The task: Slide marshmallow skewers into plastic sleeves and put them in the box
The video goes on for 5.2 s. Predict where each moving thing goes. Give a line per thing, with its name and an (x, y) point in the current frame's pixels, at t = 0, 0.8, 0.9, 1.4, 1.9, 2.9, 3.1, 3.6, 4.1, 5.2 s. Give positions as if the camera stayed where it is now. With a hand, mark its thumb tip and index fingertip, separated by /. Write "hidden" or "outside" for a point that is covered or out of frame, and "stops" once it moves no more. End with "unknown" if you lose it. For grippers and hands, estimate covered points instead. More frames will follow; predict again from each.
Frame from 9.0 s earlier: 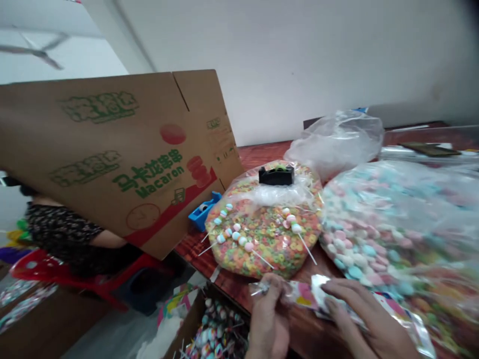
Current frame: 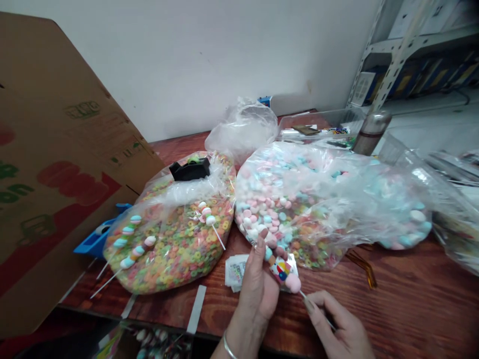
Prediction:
marshmallow skewer with pink end: (280, 268) (273, 255) (277, 256) (278, 253) (276, 252) (289, 261) (289, 259) hidden hidden (328, 247)
printed clear plastic sleeve: (268, 252) (273, 255) (277, 256) (278, 253) (276, 252) (289, 261) (289, 259) hidden hidden (328, 247)
gold twist tie: hidden hidden hidden hidden hidden hidden hidden hidden (365, 257) (310, 252)
left hand: (263, 239)/(267, 233) (292, 264)/(294, 256) (298, 269)/(304, 261) (294, 267)/(297, 260) (302, 273)/(305, 278) (308, 289)/(307, 284) (306, 281)/(301, 282) unknown
right hand: (308, 306)/(304, 316) (306, 298)/(296, 292) (304, 296)/(295, 283) (305, 287)/(301, 301) (307, 285)/(297, 284) (306, 291)/(295, 307) (322, 291)/(311, 300) (369, 251)/(358, 247) (385, 261)/(380, 270) (325, 268)/(319, 267)

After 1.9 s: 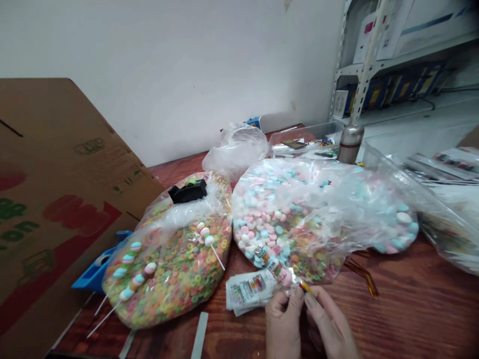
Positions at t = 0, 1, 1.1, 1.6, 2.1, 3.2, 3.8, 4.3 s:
marshmallow skewer with pink end: (275, 268) (287, 276) (287, 274) hidden hidden (323, 258) (313, 252) (310, 253)
printed clear plastic sleeve: (275, 268) (287, 276) (287, 274) hidden hidden (323, 258) (313, 252) (310, 253)
gold twist tie: hidden hidden hidden hidden (363, 265) (307, 265) (313, 275) (311, 277)
left hand: (301, 288)/(306, 293) (306, 304)/(307, 299) (304, 296)/(301, 298) unknown
right hand: (307, 300)/(298, 300) (305, 306)/(298, 326) (321, 305)/(314, 317) (366, 258)/(356, 255) (382, 267)/(380, 278) (320, 279)/(316, 280) (316, 276)/(315, 282) (313, 279)/(317, 286)

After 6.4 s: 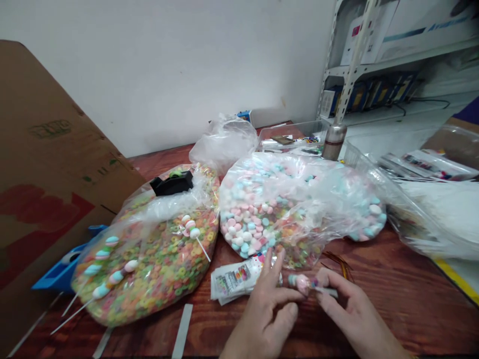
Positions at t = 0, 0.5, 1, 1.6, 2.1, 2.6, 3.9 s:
marshmallow skewer with pink end: (296, 282) (214, 330) hidden hidden hidden hidden hidden
printed clear plastic sleeve: (296, 282) (214, 327) hidden hidden hidden hidden hidden
printed clear plastic sleeve: hidden hidden (246, 280) (253, 274) (252, 273) (256, 271) (271, 276)
gold twist tie: (314, 284) (223, 358) hidden hidden hidden hidden hidden
stack of printed plastic sleeves: (241, 276) (241, 276) (243, 285) (244, 280) (243, 278) (243, 277) (230, 298)
left hand: (292, 307)/(309, 297) (219, 341)/(232, 322) unknown
right hand: (310, 288)/(319, 303) (250, 352)/(250, 354) (264, 268)/(264, 257) (263, 263)/(268, 266) (258, 263)/(256, 257) (272, 260)/(266, 251) (320, 295)/(307, 277)

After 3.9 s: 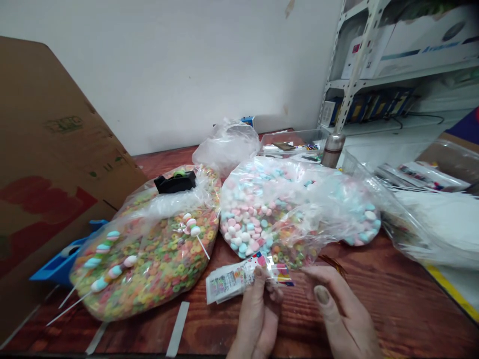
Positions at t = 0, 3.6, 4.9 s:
printed clear plastic sleeve: (268, 274) (252, 269) (261, 259)
left hand: (262, 268)/(264, 279) (256, 258)/(254, 256) (267, 244)/(266, 249)

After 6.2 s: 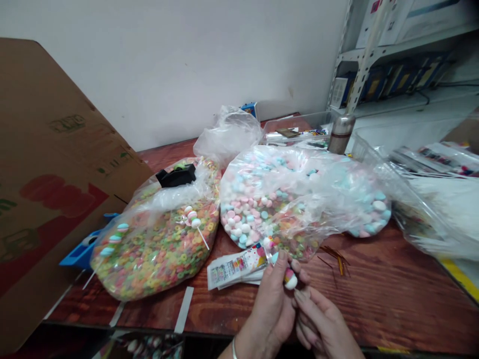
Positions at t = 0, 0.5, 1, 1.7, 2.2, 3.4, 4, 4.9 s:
marshmallow skewer with blue end: (279, 263) (278, 262) (273, 264) (272, 263) (273, 261) (275, 254) (283, 246) (291, 243)
printed clear plastic sleeve: (272, 252) (271, 250) (266, 253) (264, 252) (266, 251) (273, 252) (283, 246) (291, 243)
left hand: (279, 249)/(287, 255) (278, 246)/(283, 246) (264, 239)/(271, 244) (264, 237)/(267, 239) (263, 239)/(273, 238) (275, 244)/(280, 243) (299, 262)/(306, 264) (312, 268)/(318, 265)
right hand: (298, 292)/(300, 312) (295, 293)/(296, 313) (295, 302)/(294, 313) (298, 288)/(300, 312) (295, 292)/(297, 312) (300, 279)/(298, 297) (304, 272)/(300, 285) (310, 270)/(306, 281)

